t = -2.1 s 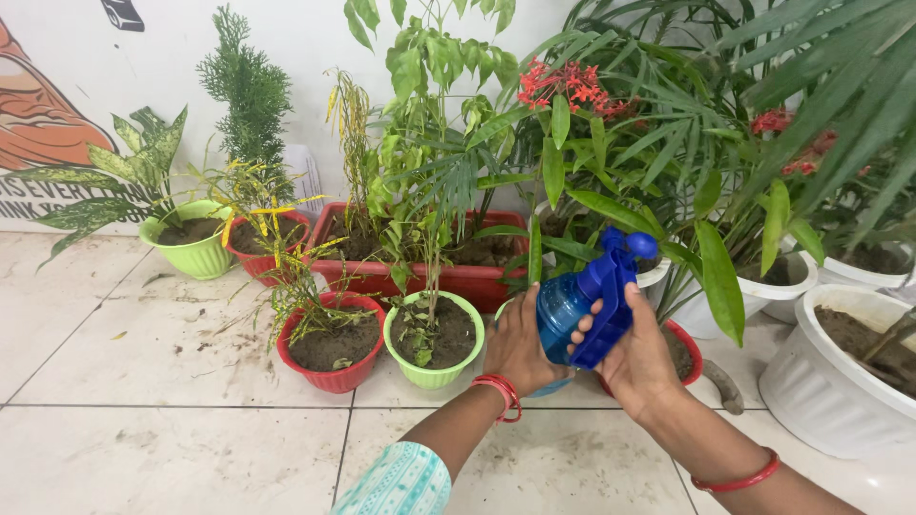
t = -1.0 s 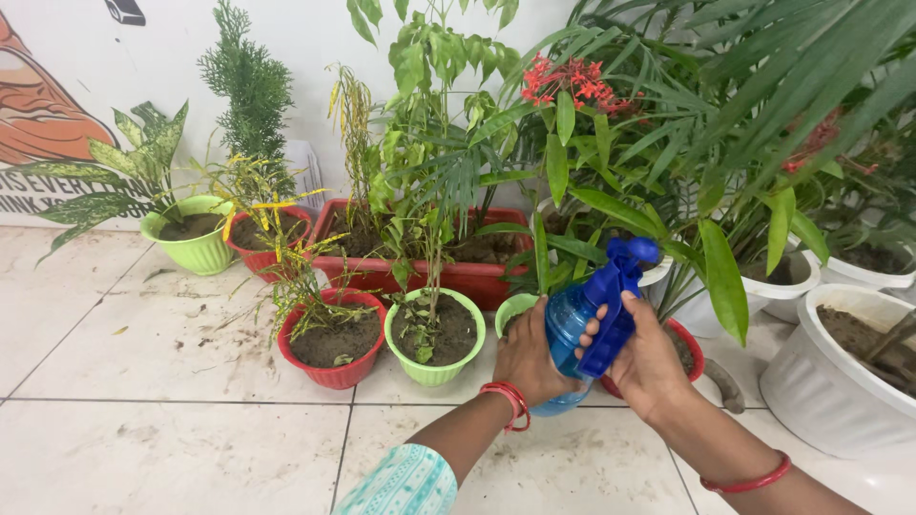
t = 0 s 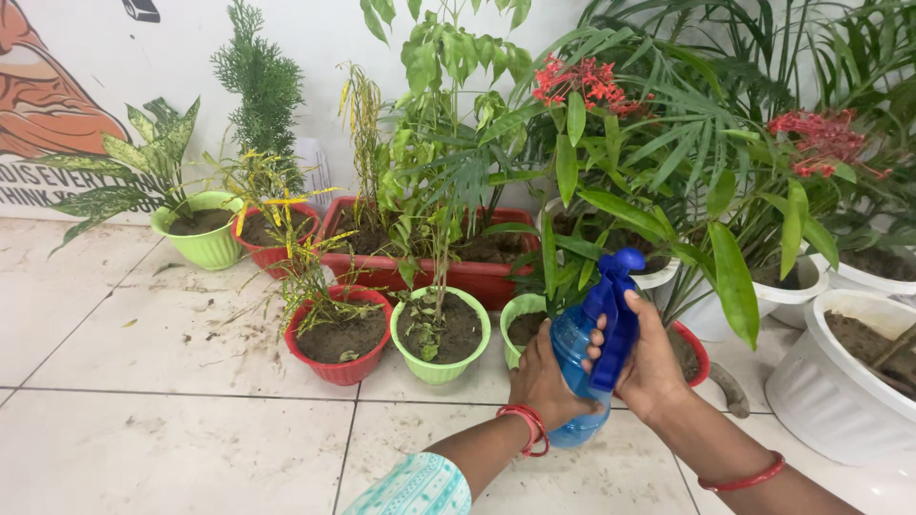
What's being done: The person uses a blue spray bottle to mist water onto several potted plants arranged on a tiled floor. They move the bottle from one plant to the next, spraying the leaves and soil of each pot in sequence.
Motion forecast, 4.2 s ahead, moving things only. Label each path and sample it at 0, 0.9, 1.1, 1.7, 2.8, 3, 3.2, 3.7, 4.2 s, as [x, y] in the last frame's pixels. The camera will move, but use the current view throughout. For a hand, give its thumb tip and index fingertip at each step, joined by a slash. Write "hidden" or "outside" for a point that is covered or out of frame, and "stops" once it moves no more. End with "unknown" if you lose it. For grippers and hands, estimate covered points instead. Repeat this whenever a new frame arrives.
blue spray bottle: [588, 348] [581, 339] [576, 340] [563, 341] [568, 353] stops
left hand: [601, 414]/[542, 319] [591, 401]/[538, 309] [586, 401]/[535, 311] [570, 409]/[520, 313] [586, 413]/[524, 322] [586, 413]/[522, 323] [584, 415]/[524, 324] [580, 416]/[520, 325] [579, 404]/[527, 321]
right hand: [629, 293]/[606, 323] [620, 295]/[599, 316] [616, 294]/[596, 317] [601, 295]/[581, 317] [599, 298]/[582, 321] [595, 303]/[579, 322] [602, 296]/[583, 324] [596, 308]/[579, 326] [593, 308]/[578, 329]

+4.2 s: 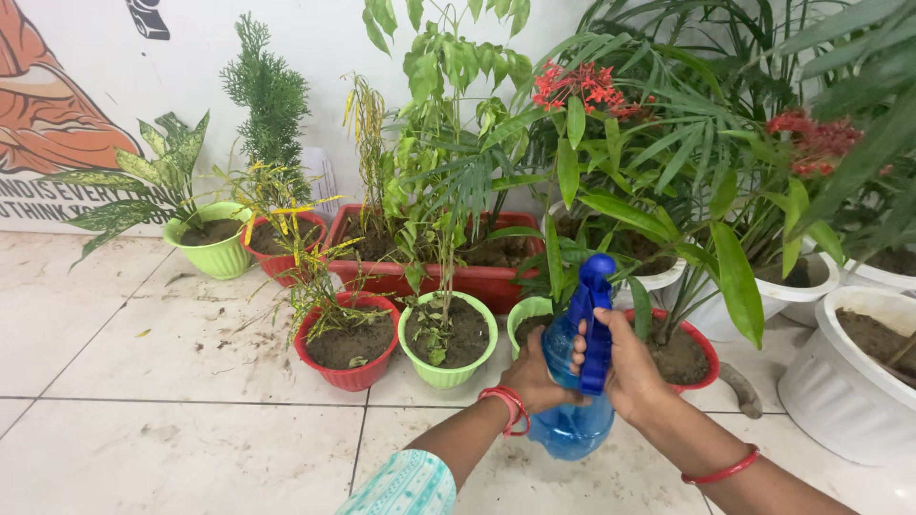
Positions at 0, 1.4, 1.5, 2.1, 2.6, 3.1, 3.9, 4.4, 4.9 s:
blue spray bottle: [577, 362] [551, 368] [550, 369] [548, 371] [547, 377] [554, 380] [567, 397] stops
left hand: [589, 405]/[535, 323] [568, 393]/[539, 317] [567, 394]/[537, 316] [563, 399]/[538, 323] [562, 409]/[533, 332] [569, 411]/[542, 332] [581, 431]/[556, 347] [577, 430]/[558, 355] [577, 435]/[560, 361]
right hand: [600, 310]/[585, 330] [602, 301]/[577, 341] [599, 309]/[578, 343] [600, 313]/[574, 348] [605, 316]/[574, 356] [614, 321]/[583, 360] [626, 346]/[596, 379] stops

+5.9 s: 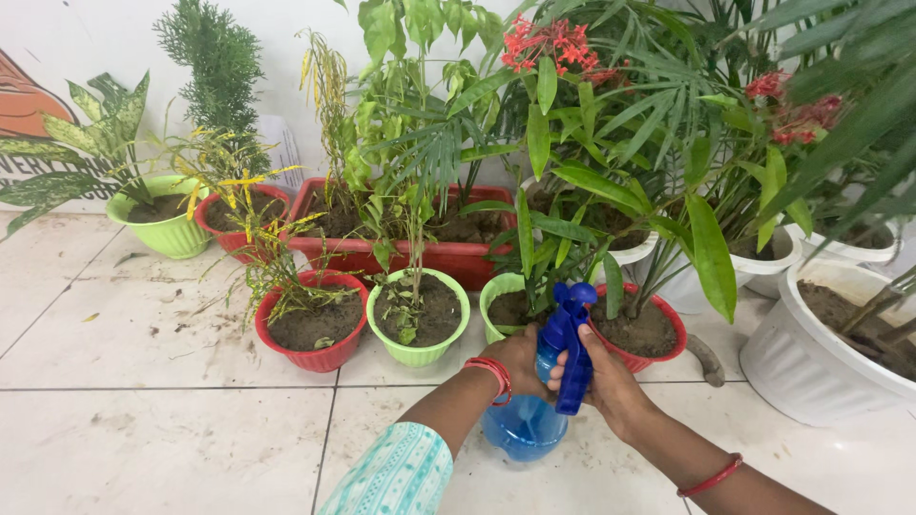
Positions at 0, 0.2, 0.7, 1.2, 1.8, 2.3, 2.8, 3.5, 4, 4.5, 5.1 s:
blue spray bottle: [544, 375] [544, 378] [547, 380] [553, 381] [551, 381] [607, 370] [632, 354] [642, 364] [630, 353] [615, 337] [603, 350]
left hand: [552, 409]/[534, 340] [553, 413]/[534, 341] [551, 415]/[534, 351] [559, 415]/[549, 345] [561, 414]/[547, 323] [608, 407]/[579, 310] [623, 409]/[586, 321] [676, 380]/[617, 294] [640, 382]/[594, 292] [624, 381]/[580, 295] [614, 384]/[573, 308]
right hand: [589, 325]/[563, 361] [595, 324]/[565, 362] [588, 329]/[562, 367] [596, 324]/[570, 363] [602, 326]/[576, 364] [646, 298]/[632, 331] [679, 276]/[667, 310] [681, 284]/[669, 305] [704, 281]/[679, 311] [705, 277]/[676, 305] [687, 271]/[657, 306]

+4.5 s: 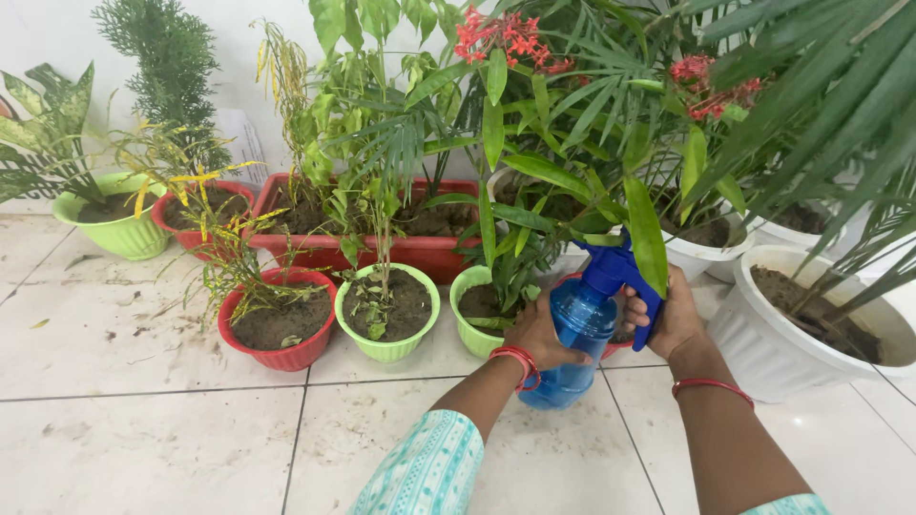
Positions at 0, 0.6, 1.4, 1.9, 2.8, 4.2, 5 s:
blue spray bottle: [578, 323] [567, 336] [570, 353] [574, 365] [574, 363] [552, 326] [547, 335]
left hand: [587, 365]/[545, 283] [577, 368]/[539, 297] [582, 380]/[542, 319] [587, 388]/[539, 307] [576, 393]/[538, 317] [564, 351]/[515, 293] [553, 362]/[519, 303]
right hand: [661, 262]/[634, 291] [645, 257]/[618, 292] [633, 266]/[615, 297] [629, 270]/[613, 303] [600, 278]/[595, 305] [593, 263]/[579, 286] [569, 271]/[562, 309]

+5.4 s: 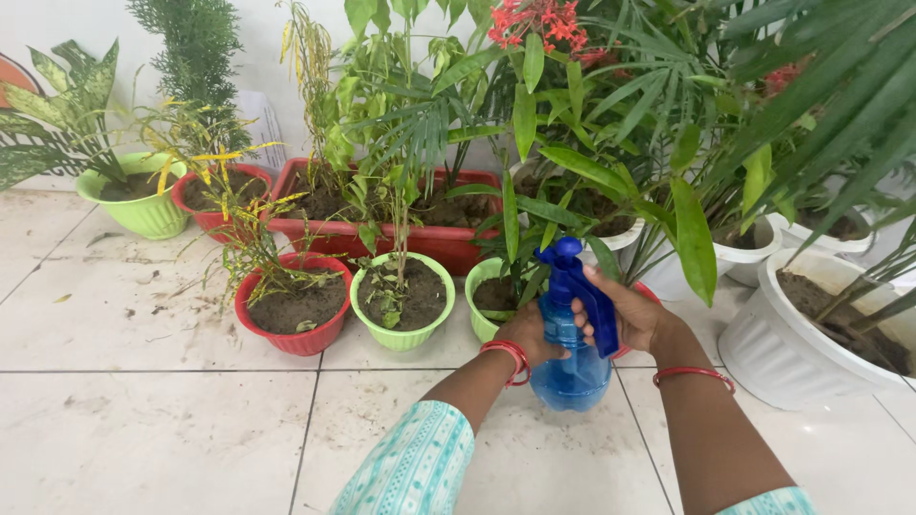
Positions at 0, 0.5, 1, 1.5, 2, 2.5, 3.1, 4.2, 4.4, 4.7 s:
blue spray bottle: [570, 330] [575, 346] [573, 346] [578, 356] [577, 357] [582, 359] [583, 357] [592, 374] stops
left hand: [567, 359]/[533, 300] [574, 355]/[541, 314] [578, 361]/[542, 314] [572, 370]/[541, 327] [569, 377]/[540, 331] [571, 379]/[543, 332] [571, 382]/[543, 332] [570, 395]/[545, 340] stops
right hand: [588, 271]/[581, 308] [570, 290]/[570, 322] [573, 280]/[571, 318] [563, 292]/[566, 328] [562, 294]/[567, 335] [563, 295]/[569, 334] [560, 302]/[569, 337] [565, 293]/[572, 341] [561, 303]/[570, 343] [559, 298]/[569, 338]

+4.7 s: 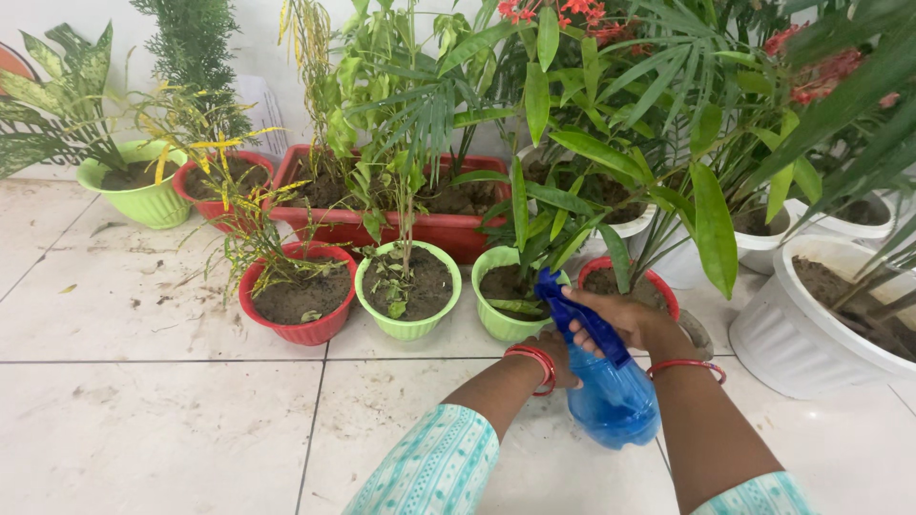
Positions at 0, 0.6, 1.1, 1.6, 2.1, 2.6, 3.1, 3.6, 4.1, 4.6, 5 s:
blue spray bottle: [603, 368] [599, 371] [600, 375] [597, 370] [596, 370] [596, 368] [600, 360] [579, 350] [585, 352] [573, 349] [569, 341]
left hand: [579, 390]/[554, 331] [587, 372]/[555, 335] [583, 376]/[554, 337] [583, 375]/[556, 336] [582, 373]/[556, 334] [584, 373]/[558, 324] [587, 366]/[559, 317] [595, 354]/[544, 293] [600, 353]/[555, 295] [593, 345]/[544, 278] [593, 346]/[541, 277]
right hand: [568, 289]/[578, 330] [569, 295]/[576, 330] [573, 286]/[579, 329] [574, 279]/[580, 327] [572, 278]/[578, 325] [580, 276]/[579, 317] [580, 280]/[581, 314] [588, 264]/[579, 302] [594, 267]/[586, 298] [593, 269]/[578, 288] [600, 257]/[584, 287]

